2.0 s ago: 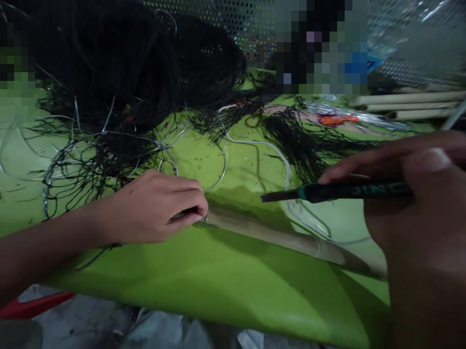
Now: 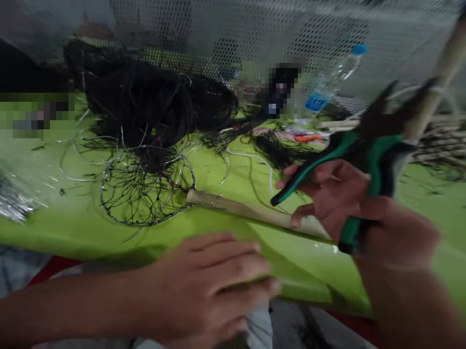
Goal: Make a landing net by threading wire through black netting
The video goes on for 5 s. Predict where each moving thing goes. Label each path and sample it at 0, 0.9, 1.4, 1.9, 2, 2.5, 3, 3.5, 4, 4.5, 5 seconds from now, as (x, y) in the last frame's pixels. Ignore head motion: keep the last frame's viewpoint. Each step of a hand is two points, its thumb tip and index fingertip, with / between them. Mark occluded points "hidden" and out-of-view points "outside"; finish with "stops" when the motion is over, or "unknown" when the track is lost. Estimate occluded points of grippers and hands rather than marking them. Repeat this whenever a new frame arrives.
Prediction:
green and black pliers: (364, 150) (242, 195) (236, 197) (239, 199) (239, 199) (238, 197) (235, 196) (232, 189) (300, 135) (273, 150) (271, 151)
landing net with bamboo handle: (222, 205) (206, 194) (206, 195) (206, 195) (206, 194) (207, 194) (206, 195) (203, 196) (227, 202) (229, 199) (226, 202)
left hand: (250, 313)/(273, 269) (200, 203)/(201, 194) (198, 204)/(200, 196) (197, 202)/(199, 196) (197, 201)/(199, 197) (199, 199)/(200, 197) (196, 202)/(200, 195) (198, 199)/(199, 194) (206, 201)/(212, 193) (218, 194)/(217, 202) (216, 193)/(214, 198)
right hand: (334, 200)/(319, 180) (253, 196)/(239, 180) (247, 186)/(228, 177) (246, 185)/(230, 183) (245, 186)/(230, 184) (235, 183)/(238, 184) (244, 178)/(230, 175) (256, 183)/(221, 170) (272, 155)/(265, 147) (256, 165)/(254, 160) (254, 165)/(255, 163)

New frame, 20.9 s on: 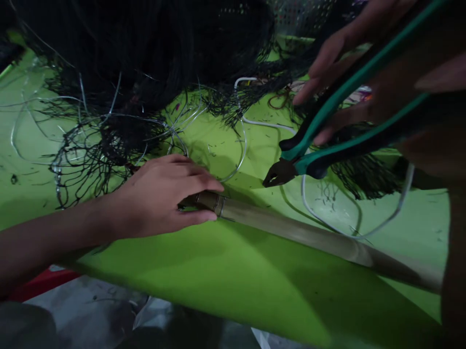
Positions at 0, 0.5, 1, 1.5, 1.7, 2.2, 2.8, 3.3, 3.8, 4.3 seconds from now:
green and black pliers: hidden (361, 131) hidden hidden hidden (300, 183) (287, 205) (299, 195) (289, 200) (288, 198)
landing net with bamboo handle: (237, 210) (237, 212) (223, 206) (243, 275) (243, 275) (228, 213) (220, 206) (226, 208) (220, 204) (220, 204)
left hand: (216, 211)/(220, 191) (216, 207)/(221, 199) (219, 221)/(227, 182) unknown

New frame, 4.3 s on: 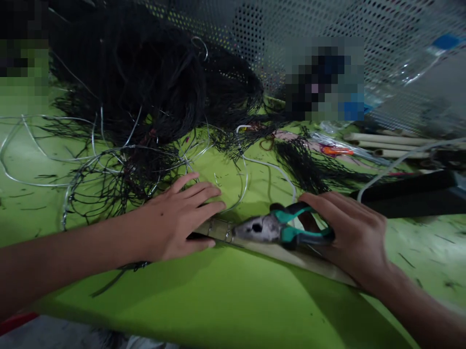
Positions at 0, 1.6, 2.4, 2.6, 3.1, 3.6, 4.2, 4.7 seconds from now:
green and black pliers: (284, 229) (312, 185) (26, 143) (29, 148) (29, 148) (29, 148) (29, 148) hidden
landing net with bamboo handle: (227, 233) (248, 242) (208, 236) (233, 240) (289, 223) hidden hidden hidden
left hand: (216, 239)/(226, 209) (215, 233)/(231, 226) (211, 234)/(224, 228) (207, 232)/(227, 224) (267, 228)/(311, 219) unknown
right hand: (295, 215)/(296, 204) (301, 203)/(303, 201) (72, 143)/(59, 126) (126, 178)/(115, 151) (389, 297)/(375, 274) (449, 292)/(440, 286) (270, 328)/(261, 296) unknown

